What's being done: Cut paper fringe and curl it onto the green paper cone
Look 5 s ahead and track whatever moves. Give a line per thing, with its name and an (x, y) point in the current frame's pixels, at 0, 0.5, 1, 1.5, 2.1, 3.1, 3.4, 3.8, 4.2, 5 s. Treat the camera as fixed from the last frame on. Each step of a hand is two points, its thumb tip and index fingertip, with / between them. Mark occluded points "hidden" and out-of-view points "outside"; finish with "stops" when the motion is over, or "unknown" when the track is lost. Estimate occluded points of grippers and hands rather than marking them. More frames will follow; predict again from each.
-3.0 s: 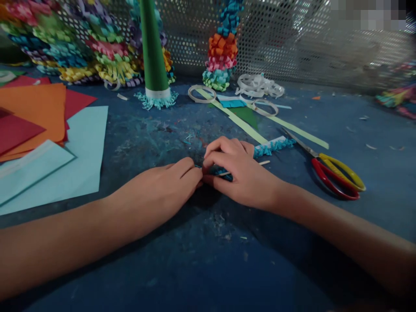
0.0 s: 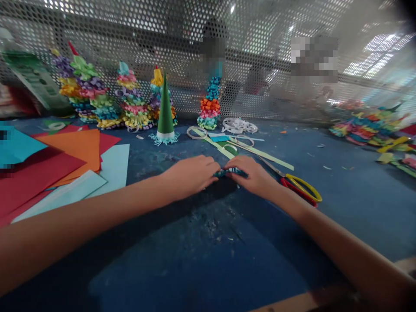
blue fringed paper strip: (220, 173) (181, 177) (180, 175) (179, 180) (178, 180) (165, 177) (233, 177) (230, 179) (166, 177) (228, 193)
left hand: (213, 177)/(213, 174) (217, 177)/(215, 177) (219, 176)/(216, 178) (221, 180)/(218, 179) (221, 175)/(219, 179) (227, 186)/(225, 182) (230, 185)/(224, 182) (229, 186)/(225, 180) (227, 181)/(233, 180) (225, 186)/(221, 182)
right hand: (229, 171)/(224, 171) (224, 174)/(223, 175) (226, 175)/(222, 175) (225, 175)/(225, 178) (225, 175)/(221, 176) (231, 182)/(233, 183) (245, 179)/(241, 174) (237, 181)/(234, 183) (237, 179)/(237, 182) (246, 189)/(246, 190)

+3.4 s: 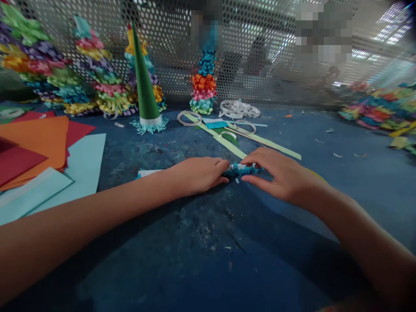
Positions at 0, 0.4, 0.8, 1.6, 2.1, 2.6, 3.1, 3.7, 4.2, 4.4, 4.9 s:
blue fringed paper strip: (231, 171) (227, 173) (152, 173) (226, 189) (213, 205) (198, 172) (95, 176) (105, 161) (109, 155) (130, 151) (126, 151)
left hand: (226, 180)/(220, 176) (226, 181)/(221, 175) (223, 176)/(231, 173) (220, 183)/(216, 177) (208, 199)/(201, 204) (191, 169)/(183, 178) (160, 101)/(167, 107) (160, 115)/(161, 124) (173, 159)/(178, 163) (174, 170)/(180, 173) (175, 164)/(178, 168)
right hand: (245, 174)/(241, 167) (235, 175)/(231, 178) (236, 173)/(235, 176) (246, 186)/(246, 186) (239, 195)/(244, 196) (236, 168)/(238, 172) (191, 123)/(199, 130) (167, 124)/(180, 141) (187, 161)/(196, 170) (188, 173)/(194, 180) (185, 169)/(187, 176)

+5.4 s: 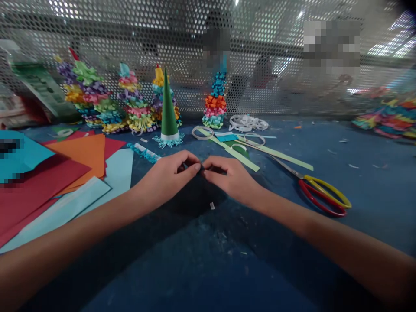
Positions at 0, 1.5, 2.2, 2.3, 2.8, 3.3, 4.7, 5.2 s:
blue fringed paper strip: (155, 158) (191, 234) (202, 211) (201, 213) (159, 225) (159, 225) (165, 244) (165, 247)
white tape roll: (202, 133) (202, 133) (202, 133) (200, 133) (150, 169) (191, 212) hidden hidden
left hand: (198, 165)/(199, 168) (130, 200)/(124, 211) (152, 199)/(151, 207) (148, 198)/(149, 205) (136, 181)/(145, 171) (130, 205)/(126, 214) (148, 244)/(149, 259) (149, 244)/(151, 253)
right hand: (202, 173)/(205, 177) (220, 239)/(224, 239) (210, 139)/(209, 134) (197, 141)/(196, 135) (138, 189)/(148, 189) (152, 205)/(169, 210) unknown

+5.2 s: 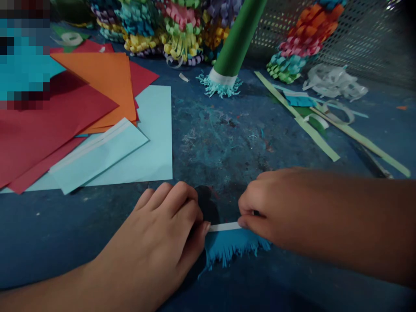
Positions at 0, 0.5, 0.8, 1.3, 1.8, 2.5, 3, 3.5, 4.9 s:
blue fringed paper strip: (240, 242) (238, 244) (238, 246) (240, 248) (283, 263) (283, 257) (273, 262) (257, 275) (181, 259)
left hand: (202, 220)/(199, 226) (204, 225)/(204, 233) (206, 228)/(203, 235) (203, 223)/(200, 227) (257, 234)/(244, 226) (199, 207)/(187, 211) (185, 218)/(179, 224) (221, 225)/(192, 226) (205, 232)/(189, 227)

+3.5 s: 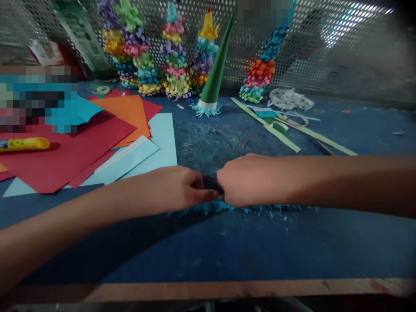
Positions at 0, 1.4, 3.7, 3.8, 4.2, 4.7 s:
blue fringed paper strip: (234, 209) (189, 206) (202, 221) (202, 222) (141, 206) (163, 224)
left hand: (214, 194)/(195, 203) (204, 199)/(193, 203) (213, 212)/(201, 226) (213, 209)/(205, 222) (157, 174)/(152, 184) (182, 183)/(174, 194)

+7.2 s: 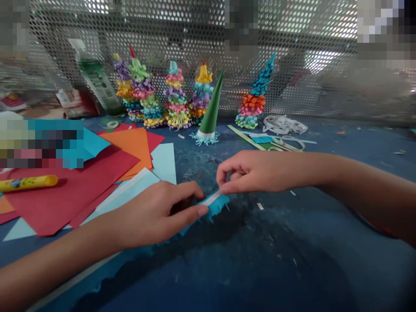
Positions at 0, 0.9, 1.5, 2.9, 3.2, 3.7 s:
blue fringed paper strip: (143, 254) (173, 278) (176, 248) (147, 200) (146, 200) (153, 199)
left hand: (208, 207)/(199, 212) (245, 187)/(232, 198) (243, 180)/(225, 191) (239, 194)/(230, 189) (236, 186)/(232, 192) (234, 186)/(237, 186)
right hand: (219, 195)/(225, 197) (274, 129)/(265, 120) (242, 183)/(239, 185) (244, 188)/(242, 199) (240, 190)/(242, 202) (243, 188)/(245, 192)

